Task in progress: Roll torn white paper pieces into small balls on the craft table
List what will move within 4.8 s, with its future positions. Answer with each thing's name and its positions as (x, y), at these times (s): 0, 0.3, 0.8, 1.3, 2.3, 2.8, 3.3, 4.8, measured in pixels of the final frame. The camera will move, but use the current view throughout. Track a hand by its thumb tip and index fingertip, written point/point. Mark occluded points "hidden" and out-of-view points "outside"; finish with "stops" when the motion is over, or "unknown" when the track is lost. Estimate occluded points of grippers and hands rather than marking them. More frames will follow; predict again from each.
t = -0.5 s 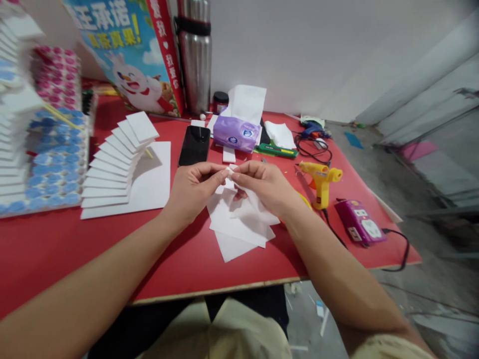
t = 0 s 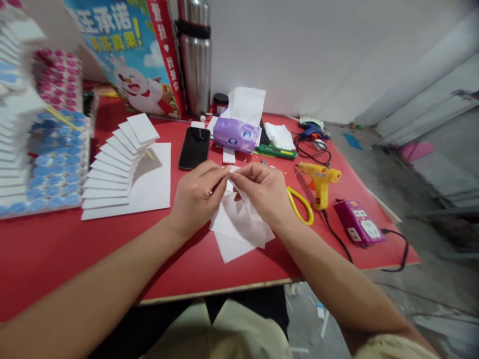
white tissue paper piece: (244, 201) (245, 199) (239, 190) (257, 206) (234, 190) (235, 192) (235, 188) (238, 188)
left hand: (228, 177)/(236, 173) (232, 176)/(239, 172) (239, 180)/(238, 181) (231, 176)/(236, 174) (232, 174)/(233, 174) (230, 181)/(238, 170) (234, 176)/(241, 172) (238, 178)/(236, 173)
right hand: (229, 173)/(235, 179) (232, 172)/(239, 177) (233, 179)/(239, 186) (243, 159)/(231, 184) (233, 177)/(234, 190) (236, 174)/(239, 190) (236, 174)/(236, 187) (235, 177)/(238, 181)

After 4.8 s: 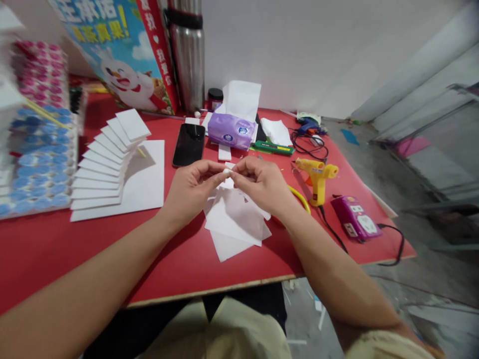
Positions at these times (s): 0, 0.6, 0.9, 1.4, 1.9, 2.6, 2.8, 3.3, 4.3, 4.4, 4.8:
white tissue paper piece: (234, 185) (230, 184) (236, 187) (250, 203) (233, 188) (230, 177) (234, 182) (228, 176) (233, 177) (226, 171) (226, 174)
right hand: (230, 174)/(234, 178) (231, 176)/(230, 184) (233, 176)/(233, 186) (226, 174)/(231, 177) (228, 172)/(228, 184) (230, 175)/(231, 182) (228, 172)/(232, 180) (228, 175)/(229, 186) (228, 170)/(226, 179) (228, 170)/(228, 180) (228, 174)/(226, 186)

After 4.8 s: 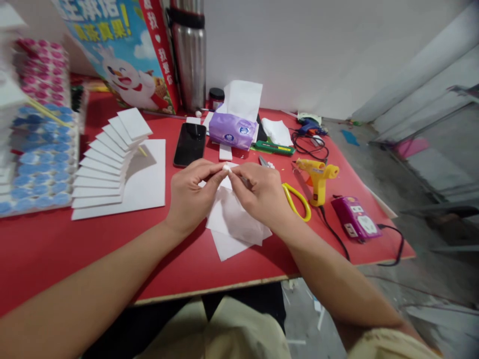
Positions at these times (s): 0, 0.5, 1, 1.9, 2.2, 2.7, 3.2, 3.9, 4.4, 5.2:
white tissue paper piece: (227, 174) (231, 175) (230, 174) (260, 194) (252, 190) (229, 173) (230, 179) (252, 190) (230, 175) (229, 183)
left hand: (227, 171)/(232, 169) (230, 175)/(237, 171) (233, 174)/(239, 170) (233, 175)/(237, 172) (231, 173)/(234, 171) (234, 174)/(233, 171) (235, 184)/(235, 173) (233, 181)/(239, 172) (233, 178)/(234, 168) (235, 188)/(229, 184)
right hand: (229, 174)/(227, 185) (233, 172)/(232, 182) (232, 171)/(232, 185) (239, 158)/(233, 173) (234, 166)/(231, 171) (233, 173)/(235, 178) (232, 179)/(235, 184) (241, 155)/(227, 181) (233, 174)/(232, 174) (232, 184)/(235, 192)

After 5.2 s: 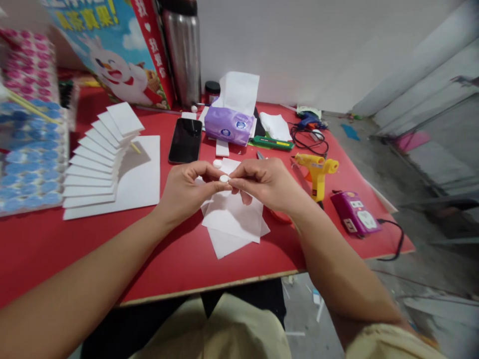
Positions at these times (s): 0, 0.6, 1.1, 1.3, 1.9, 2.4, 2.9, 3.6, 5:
white tissue paper piece: (225, 179) (227, 176) (238, 179) (243, 184) (226, 169) (224, 175) (235, 181) (224, 169) (225, 173)
left hand: (232, 184)/(225, 180) (230, 174)/(233, 168) (225, 168)/(232, 165) (225, 167)/(232, 164) (231, 169)/(228, 163) (232, 182)/(232, 168) (228, 177)/(231, 166) (227, 173)/(229, 162) (227, 171)/(228, 171)
right hand: (227, 181)/(231, 189) (227, 172)/(232, 179) (228, 160)/(230, 174) (235, 152)/(224, 174) (230, 170)/(232, 176) (231, 177)/(231, 184) (229, 165)/(229, 177) (229, 169)/(223, 176) (228, 171)/(225, 180)

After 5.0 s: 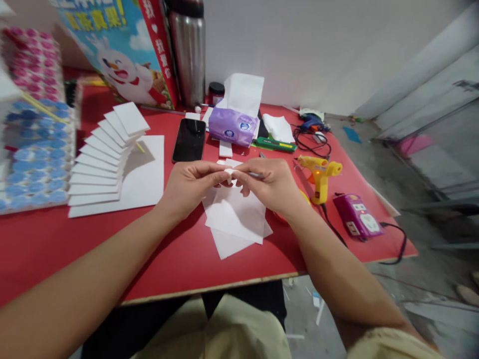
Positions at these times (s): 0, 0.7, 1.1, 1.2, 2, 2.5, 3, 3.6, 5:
white tissue paper piece: (230, 175) (245, 178) (230, 171) (229, 168) (229, 176) (238, 173) (230, 173) stops
left hand: (231, 172)/(233, 173) (232, 171)/(235, 167) (231, 168)/(231, 167) (230, 166)/(229, 166) (237, 180)/(231, 173) (231, 173)/(230, 164) (234, 175)/(233, 168) stops
right hand: (233, 172)/(230, 181) (238, 159)/(232, 173) (231, 171)/(229, 177) (233, 168)/(236, 179) (236, 177)/(233, 186) (240, 152)/(227, 173) (233, 170)/(231, 178) (235, 174)/(236, 178) (229, 174)/(237, 178)

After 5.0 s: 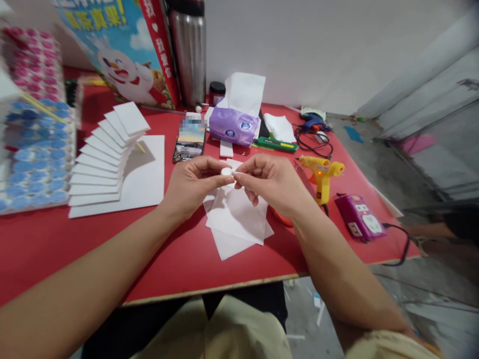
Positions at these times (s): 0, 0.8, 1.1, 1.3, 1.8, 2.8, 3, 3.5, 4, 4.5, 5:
left hand: (237, 178)/(229, 170) (241, 188)/(229, 172) (239, 180)/(236, 171) (238, 179)/(237, 172) (236, 178)/(241, 169) (237, 179)/(244, 174) (238, 178)/(244, 174) (239, 178)/(241, 179) (239, 181)/(238, 182) (241, 176)/(236, 180) (238, 173)/(238, 181)
right hand: (229, 174)/(238, 178) (233, 181)/(234, 186) (234, 176)/(238, 181) (234, 176)/(240, 180) (235, 176)/(240, 178) (235, 177)/(240, 181) (235, 177)/(241, 181) (236, 180)/(241, 185) (236, 181)/(238, 188) (236, 180)/(241, 178) (237, 187)/(240, 172)

